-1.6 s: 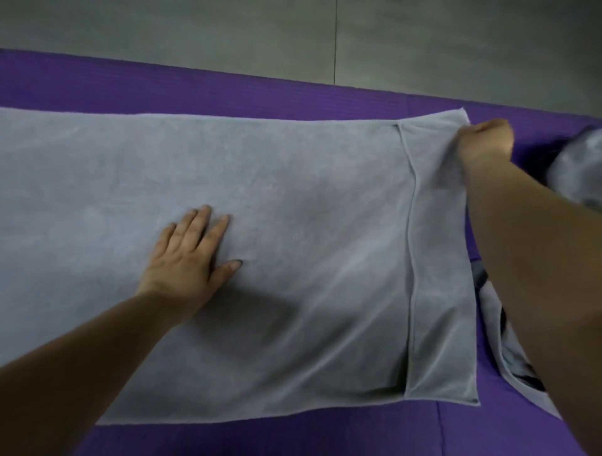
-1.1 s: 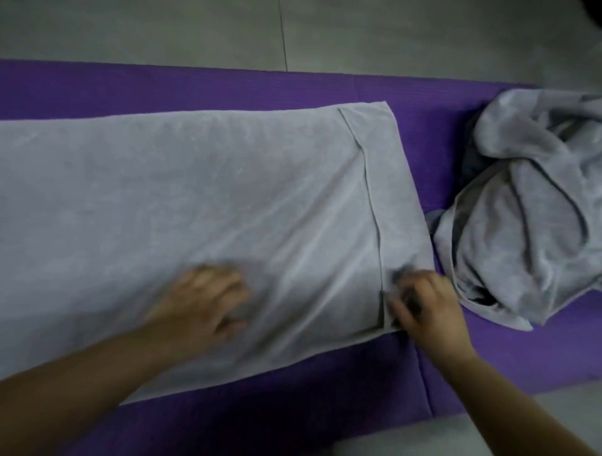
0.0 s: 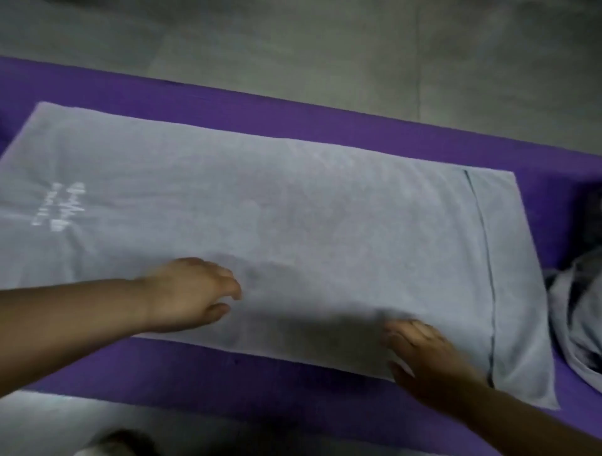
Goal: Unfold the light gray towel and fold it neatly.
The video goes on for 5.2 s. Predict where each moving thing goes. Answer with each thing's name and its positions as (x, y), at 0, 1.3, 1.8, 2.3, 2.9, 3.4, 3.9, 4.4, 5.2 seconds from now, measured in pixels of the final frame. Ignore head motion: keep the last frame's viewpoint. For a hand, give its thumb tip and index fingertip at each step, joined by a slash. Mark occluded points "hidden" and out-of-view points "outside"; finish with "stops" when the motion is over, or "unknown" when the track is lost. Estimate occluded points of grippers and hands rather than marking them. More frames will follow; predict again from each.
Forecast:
light gray towel: (268, 240) (213, 223) (284, 246) (283, 244) (354, 268) (396, 265) (389, 265) (401, 248) (385, 19)
left hand: (247, 303)/(257, 290) (114, 303)/(93, 308) (192, 201)/(192, 194) (142, 158)/(151, 151) (391, 103)/(399, 117) (477, 304)/(464, 285) (375, 412)/(421, 378) (363, 312)/(371, 312) outside
right hand: (389, 362)/(381, 335) (106, 269)/(138, 275) (183, 296)/(185, 273) (183, 265)/(181, 260) (466, 321)/(472, 336) (543, 376)/(549, 383) (571, 372)/(585, 377) (519, 411)/(528, 386) outside

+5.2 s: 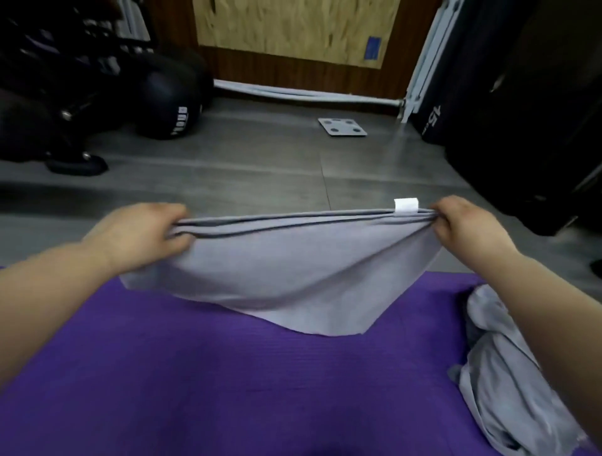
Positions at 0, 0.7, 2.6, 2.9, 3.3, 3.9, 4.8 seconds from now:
light gray towel: (296, 263) (258, 275) (232, 309) (252, 381) (255, 397) (265, 401) (265, 408)
left hand: (201, 232)/(184, 224) (126, 234)/(90, 239) (69, 321)/(77, 312) outside outside outside (242, 409)/(251, 362)
right hand: (435, 214)/(432, 209) (431, 203)/(424, 198) (389, 313)/(392, 324) outside/(369, 452) outside (375, 431)/(380, 427) (348, 321)/(351, 332)

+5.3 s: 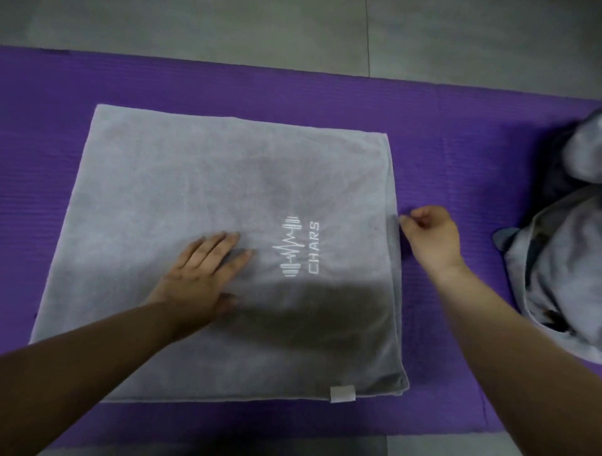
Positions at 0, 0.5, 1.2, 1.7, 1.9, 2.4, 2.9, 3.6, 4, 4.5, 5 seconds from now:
light gray towel: (230, 254) (235, 244) (140, 252) (127, 243) (127, 238) (131, 245) (140, 245) (132, 269) (139, 266) (94, 317) (156, 239)
left hand: (236, 299)/(239, 251) (420, 250)/(385, 237) (121, 215)/(109, 212) (134, 144)/(138, 142) (132, 128)/(139, 98) (98, 196)/(82, 150) (54, 362)/(39, 329) (33, 418)/(32, 369) (68, 448)/(97, 381) outside (80, 186)/(77, 164)
right hand: (398, 213)/(407, 211) (380, 367)/(386, 373) (104, 318)/(104, 305) (57, 380)/(67, 379) (46, 385)/(55, 376) (31, 400)/(18, 378) (193, 401)/(182, 394) (192, 416)/(186, 413) (214, 431)/(197, 405) (213, 417)/(191, 425) (217, 168)/(216, 159)

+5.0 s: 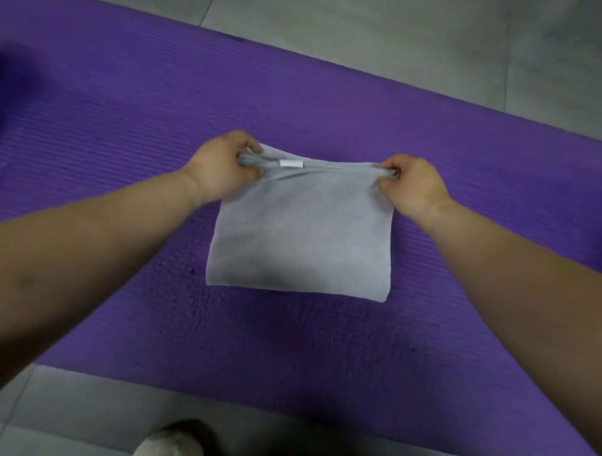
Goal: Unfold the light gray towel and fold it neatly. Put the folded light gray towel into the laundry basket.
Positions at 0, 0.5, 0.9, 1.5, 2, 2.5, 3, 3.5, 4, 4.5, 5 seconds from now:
light gray towel: (306, 226) (310, 218) (305, 221) (301, 263) (294, 239) (294, 246) (303, 255) hidden hidden hidden hidden
left hand: (262, 164)/(259, 144) (269, 244)/(266, 195) (235, 236)/(239, 216) (217, 267)/(218, 250) (224, 207)/(204, 198) (248, 250)/(256, 262) (258, 206)/(258, 214) unknown
right hand: (382, 173)/(376, 164) (362, 191)/(370, 170) (375, 287)/(367, 255) (385, 256)/(384, 239) (365, 210)/(346, 195) (337, 251)/(345, 232) (348, 285)/(357, 274) unknown

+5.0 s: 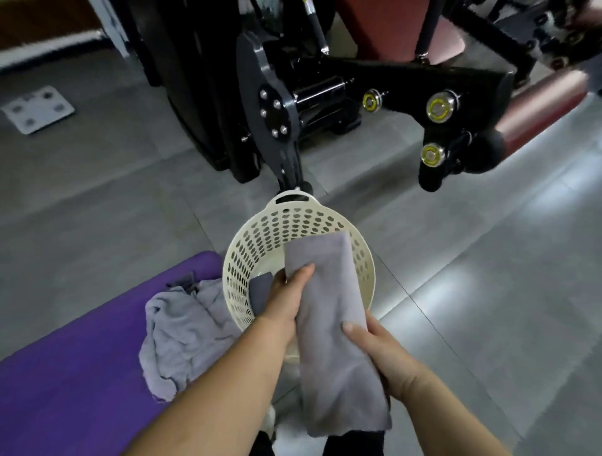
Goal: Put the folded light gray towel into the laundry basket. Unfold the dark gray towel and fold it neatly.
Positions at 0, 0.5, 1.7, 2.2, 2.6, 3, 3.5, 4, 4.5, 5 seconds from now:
light gray towel: (334, 329) (311, 263) (289, 294) (289, 294) (289, 294) hidden hidden hidden hidden hidden
left hand: (311, 264)/(308, 264) (247, 287)/(228, 287) (244, 297)/(225, 293) (198, 352)/(204, 349) outside outside unknown
right hand: (341, 329)/(331, 307) (314, 258)/(310, 256) (298, 289)/(304, 277) (267, 254)/(264, 255) (22, 356)/(29, 357) outside outside outside outside outside

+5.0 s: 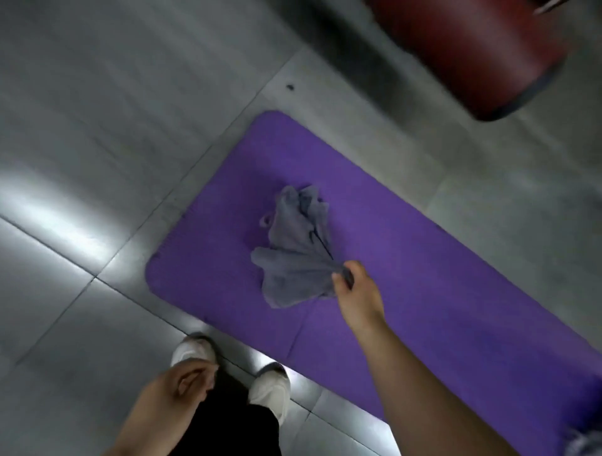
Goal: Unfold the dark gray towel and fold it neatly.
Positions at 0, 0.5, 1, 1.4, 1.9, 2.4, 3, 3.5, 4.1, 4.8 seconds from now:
dark gray towel: (296, 252) hidden hidden hidden hidden hidden hidden hidden hidden (516, 315)

